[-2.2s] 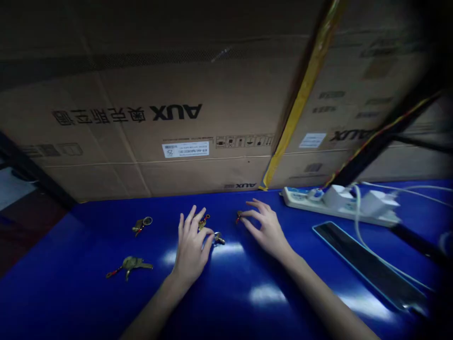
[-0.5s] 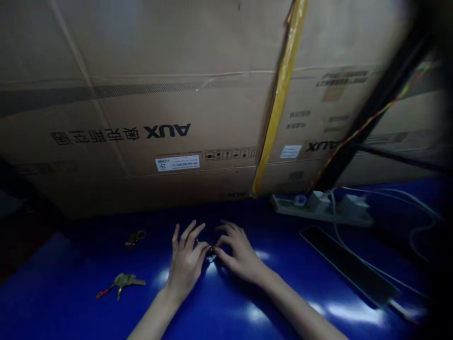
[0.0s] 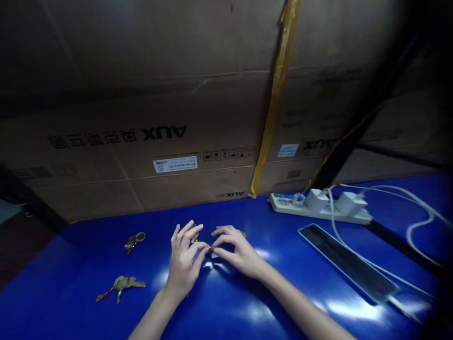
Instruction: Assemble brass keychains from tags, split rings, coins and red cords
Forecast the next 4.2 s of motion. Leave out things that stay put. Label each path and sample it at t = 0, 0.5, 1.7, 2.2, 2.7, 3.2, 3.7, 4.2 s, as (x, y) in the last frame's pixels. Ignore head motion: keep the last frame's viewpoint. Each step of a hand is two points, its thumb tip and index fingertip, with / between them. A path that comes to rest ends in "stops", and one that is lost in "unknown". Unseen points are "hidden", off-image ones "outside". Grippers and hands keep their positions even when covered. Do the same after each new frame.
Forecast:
brass keychain with coin and red cord: (211, 252) (211, 255) (210, 254) (212, 252) (212, 251) (212, 253) (218, 258) (218, 258)
right hand: (214, 249)/(213, 249) (216, 248)/(213, 250) (212, 253)/(212, 251) (216, 245)/(213, 248) (217, 249)/(216, 251) (218, 249)/(217, 253) (245, 234)/(242, 233) (245, 237)/(243, 238)

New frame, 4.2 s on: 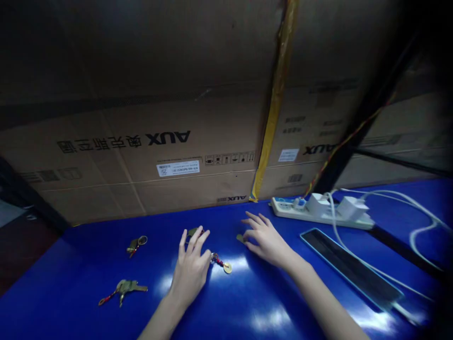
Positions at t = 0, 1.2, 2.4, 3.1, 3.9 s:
brass keychain with coin and red cord: (220, 263) (218, 261) (215, 265) (209, 307) (235, 329)
flat brass tag: (241, 238) (224, 264) hidden hidden hidden
left hand: (210, 254)/(211, 258) (211, 255)/(214, 256) (213, 258)/(214, 261) (203, 288)/(210, 309) (214, 297)/(219, 297)
right hand: (247, 241)/(245, 242) (220, 255)/(218, 257) (217, 264)/(218, 264) (218, 304)/(212, 317) (249, 286)/(241, 295)

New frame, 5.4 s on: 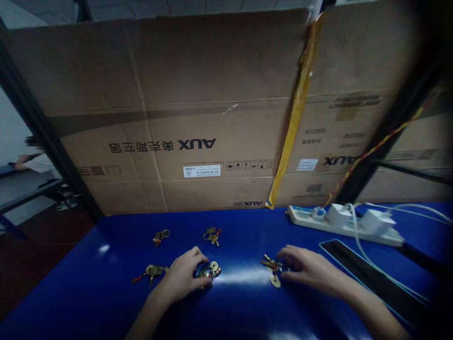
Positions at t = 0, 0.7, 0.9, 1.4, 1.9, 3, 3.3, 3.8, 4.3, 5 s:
brass keychain with coin and red cord: (273, 269) (259, 232) stops
brass keychain with tag, coin and red cord: (210, 273) (209, 269) (210, 269) (211, 266) (209, 269) (211, 264) (217, 257) (217, 260) (218, 260) (212, 257)
left hand: (212, 280)/(212, 264) (214, 263)/(214, 260) (218, 253)/(218, 251) (222, 250)/(223, 254) (208, 240)/(209, 243) (208, 241)/(210, 243) (213, 246)/(216, 245) (213, 245)/(217, 244) (214, 246)/(219, 249) (206, 240)/(210, 243)
right hand: (279, 266)/(276, 259) (263, 226)/(265, 228) (245, 238)/(243, 235) (226, 247)/(225, 251) (220, 266)/(216, 265) (220, 247)/(217, 246) (222, 244)/(220, 244) (223, 246)/(221, 247) (224, 248)/(222, 248) (217, 260)/(216, 263)

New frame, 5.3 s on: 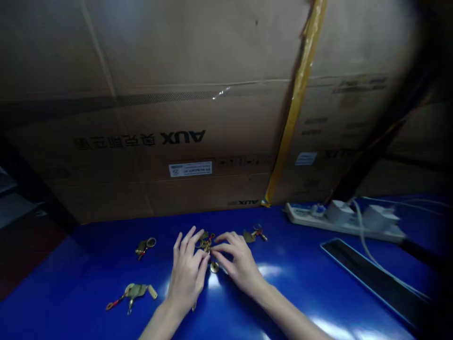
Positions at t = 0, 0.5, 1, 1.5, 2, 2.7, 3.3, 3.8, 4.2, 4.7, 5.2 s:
brass keychain with tag, coin and red cord: (212, 264) (212, 265) (195, 286) (196, 279) (197, 269) (198, 267) (207, 264) (202, 266) (199, 264) (208, 262) (209, 263)
left hand: (204, 255)/(210, 255) (204, 255)/(210, 256) (191, 243)/(196, 246) (194, 246)/(199, 249) (194, 246)/(199, 249) (193, 245)/(198, 248) (201, 254)/(207, 252) (194, 247)/(200, 249) (192, 245)/(197, 248) (203, 254)/(209, 252) (202, 253)/(208, 253)
right hand: (214, 251)/(211, 252) (213, 249)/(208, 252) (199, 289)/(194, 287) (191, 298)/(192, 293) (190, 296)/(189, 283) (198, 271)/(197, 271) (213, 249)/(209, 252) (208, 263)/(202, 257) (197, 287)/(200, 285) (213, 251)/(210, 252) (213, 252)/(209, 248)

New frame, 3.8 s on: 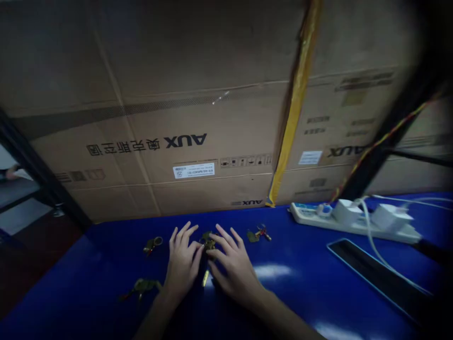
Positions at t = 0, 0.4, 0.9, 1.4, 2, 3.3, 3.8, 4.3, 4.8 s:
brass keychain with tag, coin and red cord: (206, 264) (203, 263) (212, 260) (212, 261) (214, 266) (215, 267) (254, 237) (263, 238) (266, 235)
left hand: (198, 246)/(204, 248) (196, 244)/(201, 247) (206, 252)/(212, 251) (205, 252)/(211, 252) (217, 266)/(216, 277) (209, 250)/(208, 261) (217, 258)/(217, 268) (216, 259)/(216, 270) (201, 246)/(202, 254)
right hand: (211, 261)/(205, 255) (201, 284)/(204, 283) (217, 250)/(214, 251) (216, 251)/(213, 247) (221, 266)/(220, 271) (215, 254)/(211, 258) (258, 227)/(260, 233) (266, 227)/(266, 228) (274, 213)/(271, 218)

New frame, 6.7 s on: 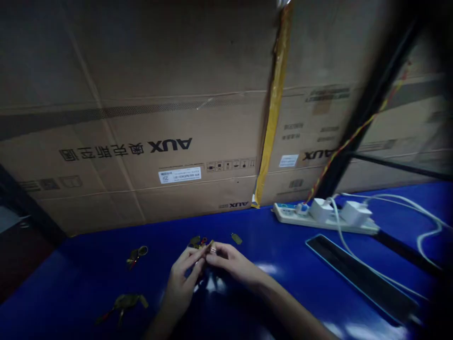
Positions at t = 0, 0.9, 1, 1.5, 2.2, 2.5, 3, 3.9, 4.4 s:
brass keychain with tag, coin and red cord: (210, 251) (241, 238) (242, 237) (250, 236) stops
left hand: (203, 259)/(209, 247) (192, 258)/(194, 257) (192, 256)/(194, 258) (200, 258)/(203, 260) (189, 253)/(190, 258) (190, 256)/(194, 259) stops
right hand: (208, 257)/(215, 260) (247, 228)/(248, 228) (246, 225)/(247, 225) (203, 257)/(199, 259) (206, 253)/(205, 252) (204, 253)/(204, 253) stops

